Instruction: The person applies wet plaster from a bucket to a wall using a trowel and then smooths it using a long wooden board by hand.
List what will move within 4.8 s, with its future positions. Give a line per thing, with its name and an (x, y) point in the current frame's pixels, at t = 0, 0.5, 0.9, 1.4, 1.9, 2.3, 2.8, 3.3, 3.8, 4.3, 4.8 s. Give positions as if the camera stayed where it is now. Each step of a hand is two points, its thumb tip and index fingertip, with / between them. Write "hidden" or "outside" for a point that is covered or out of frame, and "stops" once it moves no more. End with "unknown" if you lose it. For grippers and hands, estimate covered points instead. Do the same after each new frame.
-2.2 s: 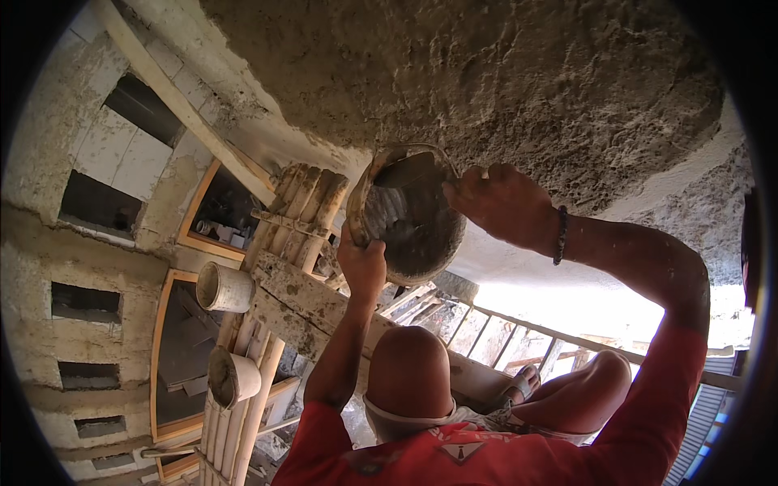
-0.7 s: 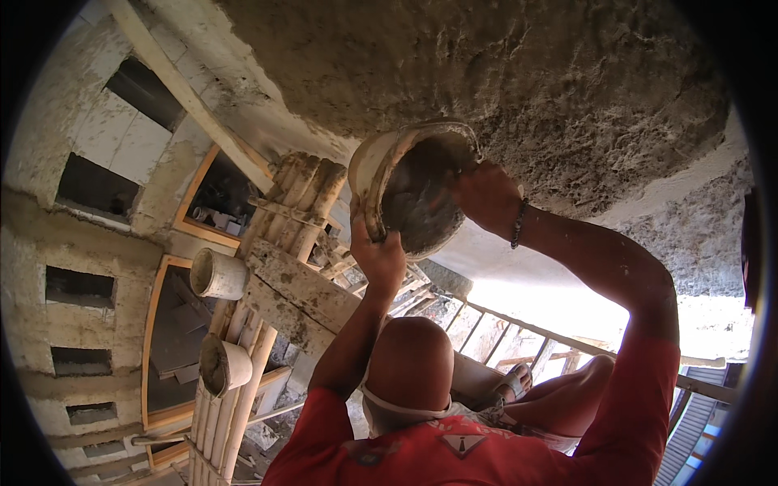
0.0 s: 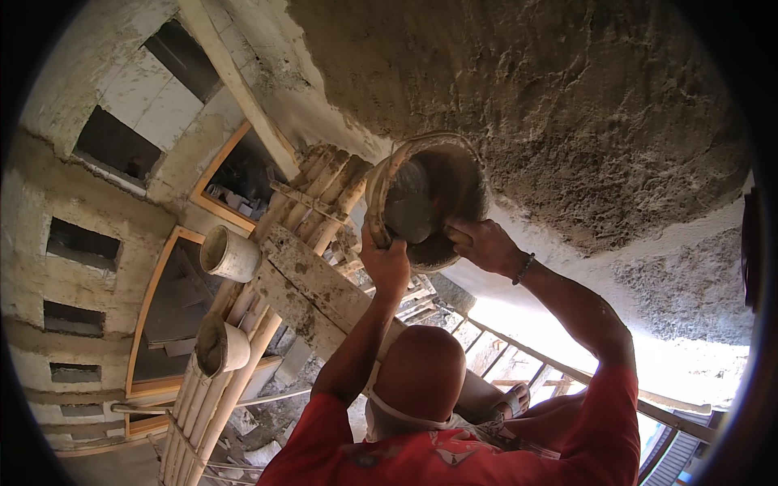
plaster bucket with wire handle: (425, 202) (352, 250) (344, 245) (354, 219) (355, 197) (376, 201) (372, 188) (373, 184) (365, 186) (311, 227) (310, 272)
trowel with wooden handle: (423, 220) (382, 211) (469, 16) (411, 252) (383, 208) (414, 209) (424, 180) (449, 142) (416, 205) (387, 231) (473, 87)
left hand: (399, 237)/(384, 211) (333, 279)/(308, 266) (332, 285)/(311, 271) (351, 261)/(333, 247) (333, 234)/(322, 216) (344, 231)/(330, 203) (357, 233)/(332, 206) (358, 234)/(334, 211) (355, 237)/(332, 210) (301, 272)/(279, 259) (303, 315)/(285, 301)
right hand: (458, 248)/(448, 219) (440, 227)/(419, 184) (472, 24)/(473, 12) (407, 252)/(405, 259) (393, 235)/(386, 225) (435, 212)/(417, 206) (439, 202)/(432, 187) (495, 194)/(468, 167) (438, 227)/(423, 208) (429, 265)/(409, 227) (467, 98)/(465, 86)

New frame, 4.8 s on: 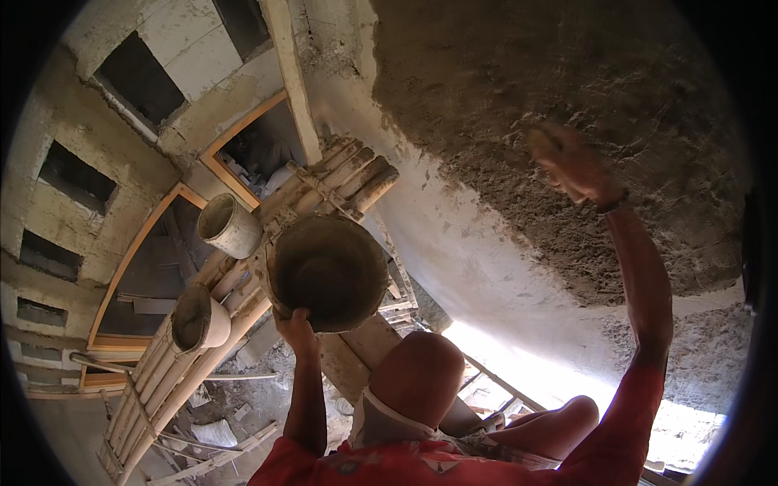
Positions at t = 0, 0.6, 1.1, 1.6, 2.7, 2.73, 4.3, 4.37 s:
plaster bucket with wire handle: (326, 272) (317, 271) (270, 262) (275, 269) stops
trowel with wooden handle: (535, 134) (368, 282) (287, 273) stops
long wooden board: (291, 70) (291, 70) (291, 70) (291, 70) (283, 75) (285, 71) (663, 284) (675, 299)
left hand: (303, 314)/(286, 295) (313, 304)/(298, 295) (272, 291)/(262, 294) (367, 317)/(354, 304) (357, 306)/(357, 306) (358, 305)/(358, 305) (459, 254)/(478, 274) (472, 242)/(496, 264)
right hand: (536, 145)/(531, 131) (378, 282)/(377, 281) (412, 272)/(416, 277) (460, 302)/(467, 304) (280, 46)/(305, 26) (280, 39)/(300, 24) (658, 336)/(712, 232) (653, 344)/(710, 248)

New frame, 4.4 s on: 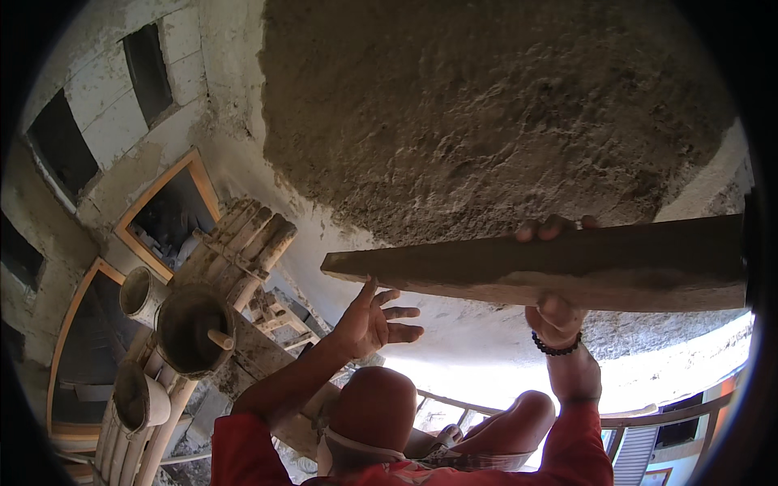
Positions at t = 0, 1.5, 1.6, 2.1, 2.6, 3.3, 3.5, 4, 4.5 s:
long wooden board: (559, 267) (393, 240) (392, 239) (421, 215) (481, 174) (565, 164) (596, 133) (617, 106) (629, 96)
left hand: (367, 275)/(398, 291) (299, 198)/(298, 204) (300, 198)/(299, 204) (305, 176)/(308, 180) (324, 121)/(324, 124) (314, 113)/(314, 121) (326, 101)/(326, 111) (353, 96)/(351, 107) (366, 97)/(365, 108)
right hand: (546, 313)/(587, 210) (453, 303)/(463, 299) (455, 303)/(464, 300) (492, 295)/(496, 290) (545, 275)/(549, 270) (550, 266)/(552, 268) (572, 270)/(570, 269) (586, 269)/(589, 270) (604, 279)/(606, 279)

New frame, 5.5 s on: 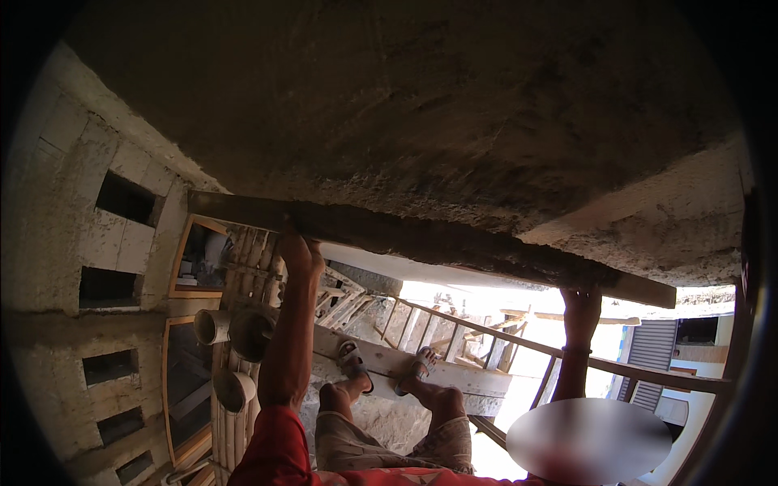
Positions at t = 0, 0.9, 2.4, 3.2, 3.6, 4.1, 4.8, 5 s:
long wooden board: (438, 243) (386, 341) (179, 277) (123, 292) (261, 243) (290, 341) (427, 324) (403, 319)
left hand: (287, 216)/(296, 206) (289, 337)/(299, 333) (219, 380)/(225, 361) (162, 361)/(170, 349) (206, 343)/(207, 342) (314, 325)/(342, 327) (309, 303)/(323, 296) (270, 298)/(283, 289)
right hand: (565, 289)/(574, 279) (586, 350)/(573, 319) (141, 367)/(138, 328) (62, 273)/(59, 220) (256, 163)/(253, 77) (342, 377)/(332, 298) (539, 348)/(560, 330) (513, 339)/(529, 327)

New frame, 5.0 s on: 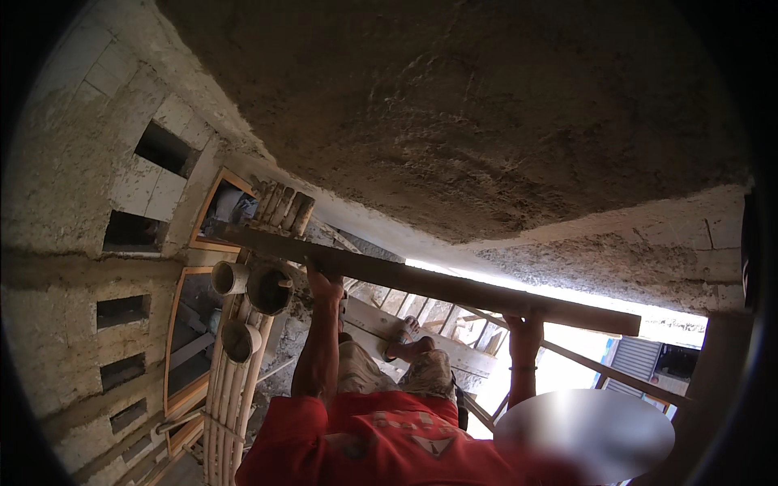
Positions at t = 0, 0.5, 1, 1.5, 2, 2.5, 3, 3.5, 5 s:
long wooden board: (425, 283) (383, 229) (374, 195) (412, 188) (404, 195) (448, 184) (479, 158) (531, 131) (342, 302)
left hand: (310, 255)/(322, 248) (293, 195)/(302, 193) (292, 159)/(299, 155) (323, 150)/(329, 147) (290, 146)/(295, 144) (322, 125)/(327, 121) (344, 83)/(354, 76) (392, 57)/(410, 57) (266, 302)/(274, 285)
right hand: (508, 310)/(521, 303) (442, 258)/(446, 255) (439, 234)/(437, 229) (498, 237)/(509, 237) (458, 224)/(462, 222) (521, 236)/(535, 231) (582, 240)/(606, 230) (656, 250)/(676, 236) (574, 310)/(578, 271)

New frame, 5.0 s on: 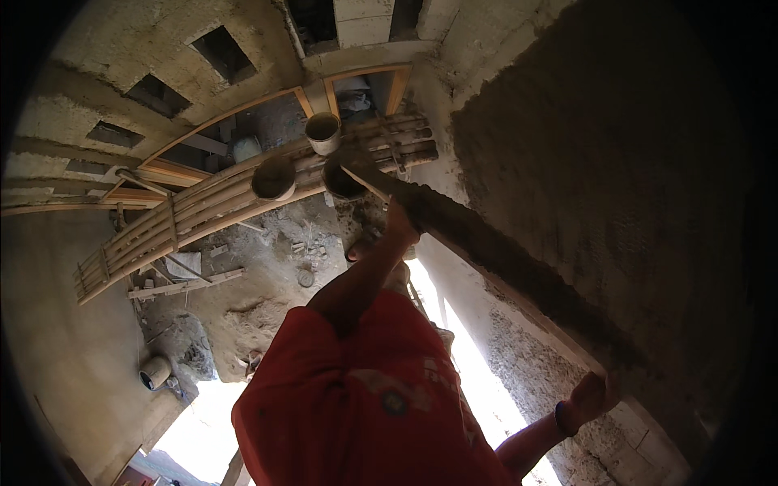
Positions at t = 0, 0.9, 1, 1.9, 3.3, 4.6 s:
long wooden board: (498, 261) (475, 160) (473, 159) (413, 126) (514, 247) (562, 215)
left hand: (399, 189)/(418, 187) (325, 176)/(343, 167) (324, 175)/(344, 168) (365, 135)/(384, 109) (395, 182)/(406, 187) (536, 113)/(535, 121)
right hand: (608, 382)/(624, 365) (400, 157)/(425, 144) (395, 158)/(421, 146) (377, 147)/(398, 127) (606, 349)/(646, 307) (561, 324)/(571, 327)

